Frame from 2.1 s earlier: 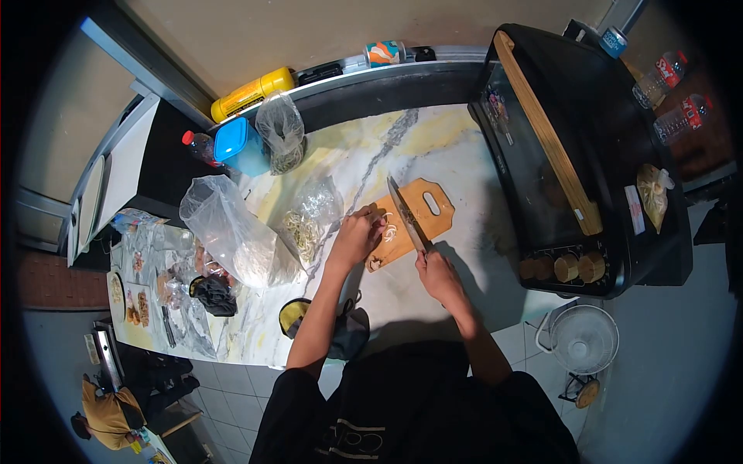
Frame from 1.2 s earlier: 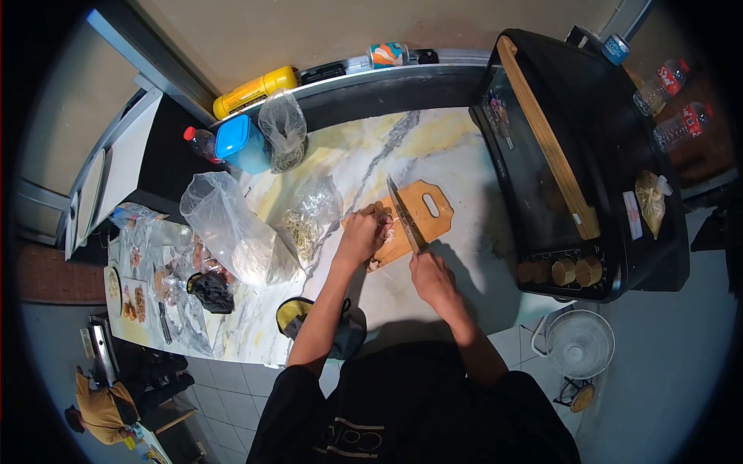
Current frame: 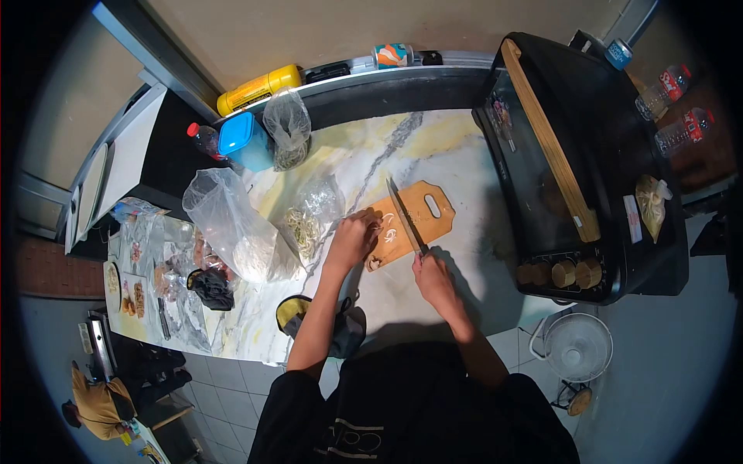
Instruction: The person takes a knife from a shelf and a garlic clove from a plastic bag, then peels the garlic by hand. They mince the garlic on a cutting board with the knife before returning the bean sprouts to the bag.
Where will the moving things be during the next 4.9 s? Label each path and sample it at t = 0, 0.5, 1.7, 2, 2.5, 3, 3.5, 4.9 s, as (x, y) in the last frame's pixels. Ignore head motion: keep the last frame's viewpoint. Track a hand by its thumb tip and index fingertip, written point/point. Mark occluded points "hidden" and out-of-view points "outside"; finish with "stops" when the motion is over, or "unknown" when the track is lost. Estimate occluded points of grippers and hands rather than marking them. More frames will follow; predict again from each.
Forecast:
garlic clove: (377, 225) (385, 218) (391, 215) (392, 215) (391, 215) (384, 217) (379, 223) (392, 215)
left hand: (378, 228)/(377, 221) (380, 226)/(380, 215) (384, 222)/(388, 212) (384, 223)/(389, 213) (384, 222)/(388, 217) (375, 226)/(380, 218) (371, 234)/(377, 226) (390, 217)/(388, 215)

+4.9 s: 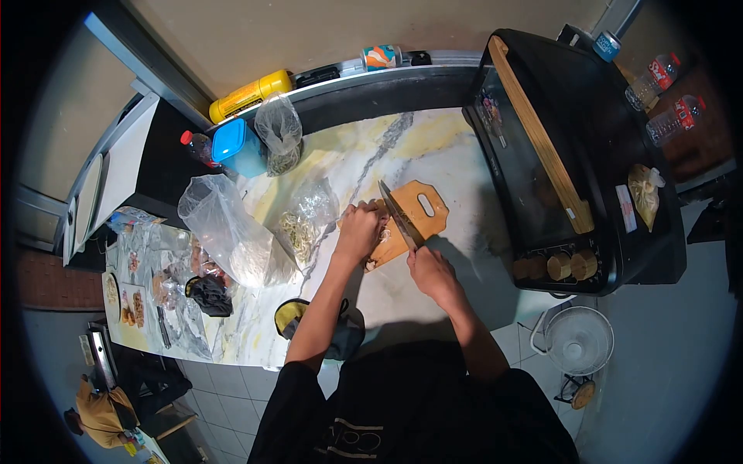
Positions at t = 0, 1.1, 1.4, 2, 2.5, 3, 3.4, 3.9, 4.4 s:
garlic clove: (385, 216) (384, 214) (378, 219) (385, 216) (373, 227) (384, 215) stops
left hand: (384, 217)/(382, 216) (378, 218)/(381, 211) (373, 221)/(370, 213) (385, 220)/(377, 214) (371, 230)/(368, 225) (378, 219)/(377, 216) stops

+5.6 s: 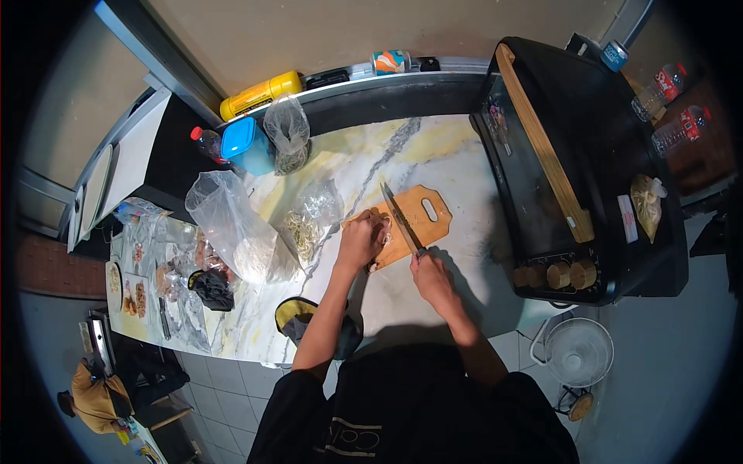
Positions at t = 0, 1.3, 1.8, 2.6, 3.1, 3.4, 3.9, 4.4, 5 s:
garlic clove: (385, 220) (380, 229) (360, 233) (380, 219) (385, 217) (387, 219) (386, 218) (379, 220) (377, 216)
left hand: (385, 226)/(384, 220) (377, 236)/(381, 225) (362, 237)/(362, 223) (373, 221)/(377, 218) (379, 225)/(384, 216) (381, 224)/(383, 217) (380, 222)/(384, 216) (377, 221)/(372, 214) (375, 223)/(377, 215)

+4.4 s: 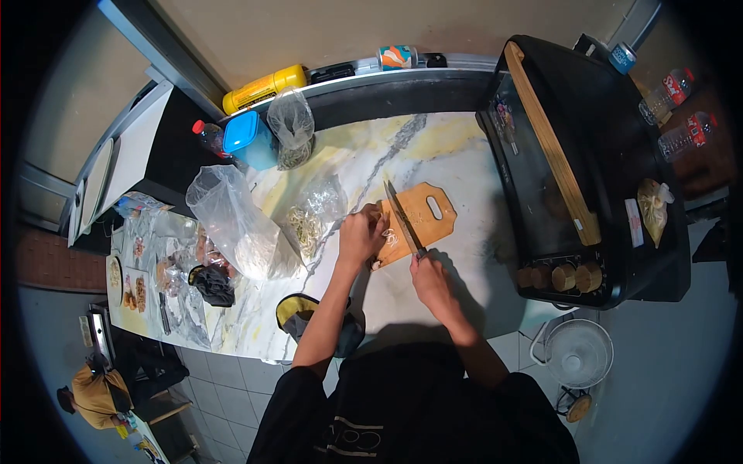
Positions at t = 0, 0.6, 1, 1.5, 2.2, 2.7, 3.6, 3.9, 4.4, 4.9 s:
kitchen knife: (405, 222) (406, 222) (407, 220) (405, 221) (406, 221) (413, 219) (415, 219) (418, 226) (429, 226) (420, 229)
left hand: (382, 218)/(376, 211) (379, 220)/(381, 212) (387, 218)/(387, 213) (387, 218)/(388, 213) (379, 223)/(381, 217) (387, 233)/(382, 219) (387, 237)/(384, 227) (370, 243)/(366, 228) (314, 249)/(306, 229) (312, 252)/(312, 231)
right hand: (412, 256)/(420, 263) (414, 254)/(421, 262) (416, 251)/(423, 260) (414, 253)/(422, 262) (417, 254)/(427, 261) (422, 254)/(430, 260) (422, 257)/(427, 261) (424, 260)/(434, 263) (437, 258)/(451, 256) (359, 215)/(355, 212)

